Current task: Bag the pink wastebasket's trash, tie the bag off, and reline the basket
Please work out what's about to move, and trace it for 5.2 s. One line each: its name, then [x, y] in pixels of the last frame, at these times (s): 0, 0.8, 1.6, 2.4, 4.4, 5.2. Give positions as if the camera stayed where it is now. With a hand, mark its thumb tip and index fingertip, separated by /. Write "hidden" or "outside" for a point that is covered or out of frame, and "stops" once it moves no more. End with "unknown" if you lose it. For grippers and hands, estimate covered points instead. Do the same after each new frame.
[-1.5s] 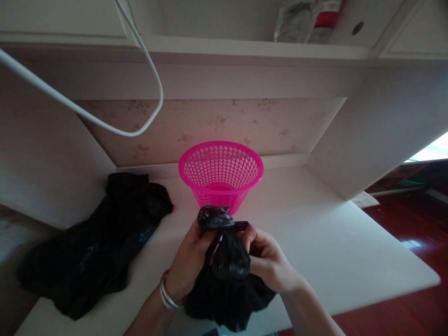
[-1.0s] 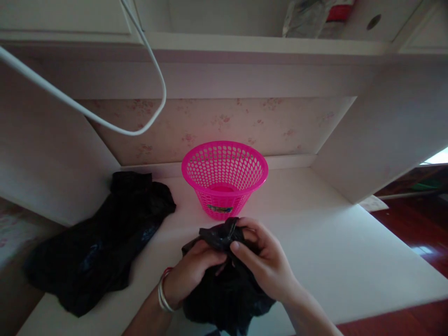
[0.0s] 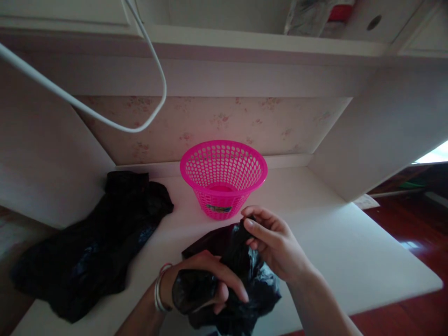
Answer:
filled black trash bag: [234, 278] [220, 275] [228, 280] [227, 270] hidden [313, 208]
right hand: [244, 222]/[242, 217] [229, 253]/[222, 240] [245, 249]/[231, 230] [242, 227]/[239, 234] unknown

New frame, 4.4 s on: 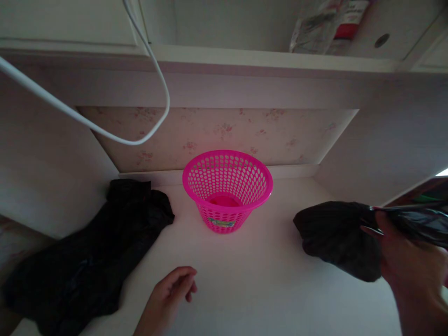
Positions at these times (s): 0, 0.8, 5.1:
filled black trash bag: hidden [325, 226] [338, 227]
left hand: [194, 273]/[197, 274] [204, 277]/[207, 279] unknown

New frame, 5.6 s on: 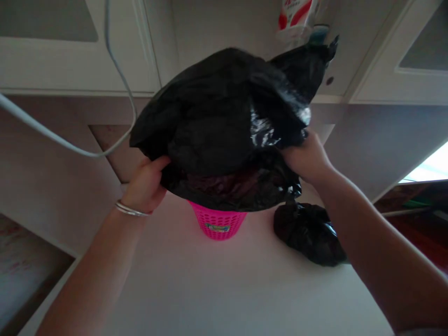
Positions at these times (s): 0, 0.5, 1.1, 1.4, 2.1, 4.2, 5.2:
black bin liner: [224, 131] [204, 186] [224, 177] [222, 188] [219, 196] [221, 246] [214, 248]
left hand: [180, 154]/[179, 144] [181, 187]/[184, 183] [178, 179]/[185, 180] [173, 186]/[178, 184] [178, 195]/[182, 194] unknown
right hand: [272, 142]/[270, 131] [230, 193]/[226, 190] [259, 156]/[252, 158] [259, 167]/[255, 163] [260, 186]/[257, 178] [244, 192]/[244, 175] [239, 197]/[233, 191]

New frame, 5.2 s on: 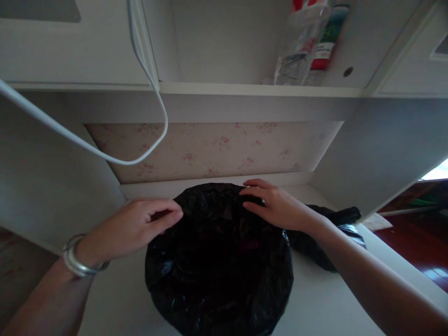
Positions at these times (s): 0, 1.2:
left hand: [178, 222]/[179, 226] [198, 191]/[198, 189]
right hand: [245, 202]/[238, 195] [260, 208]/[246, 198]

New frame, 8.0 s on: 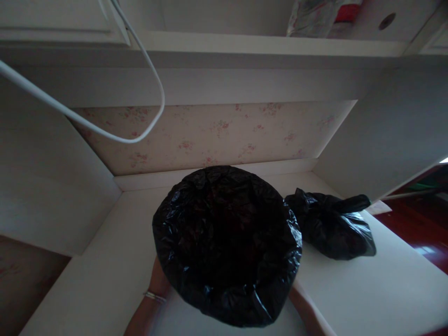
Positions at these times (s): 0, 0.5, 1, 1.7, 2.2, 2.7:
black bin liner: hidden [226, 241] [226, 243] [223, 249] [223, 238] [228, 254]

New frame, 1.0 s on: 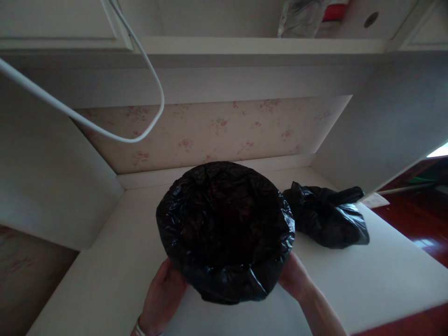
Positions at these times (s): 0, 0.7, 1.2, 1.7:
black bin liner: [225, 233] [222, 236] [222, 225] [226, 240]
left hand: [178, 262]/[178, 249] [144, 281]/[145, 251] [137, 267]/[134, 229] [148, 291]/[143, 260]
right hand: [270, 241]/[263, 243] [292, 221]/[298, 230] [294, 206]/[296, 213] [304, 234]/[298, 245]

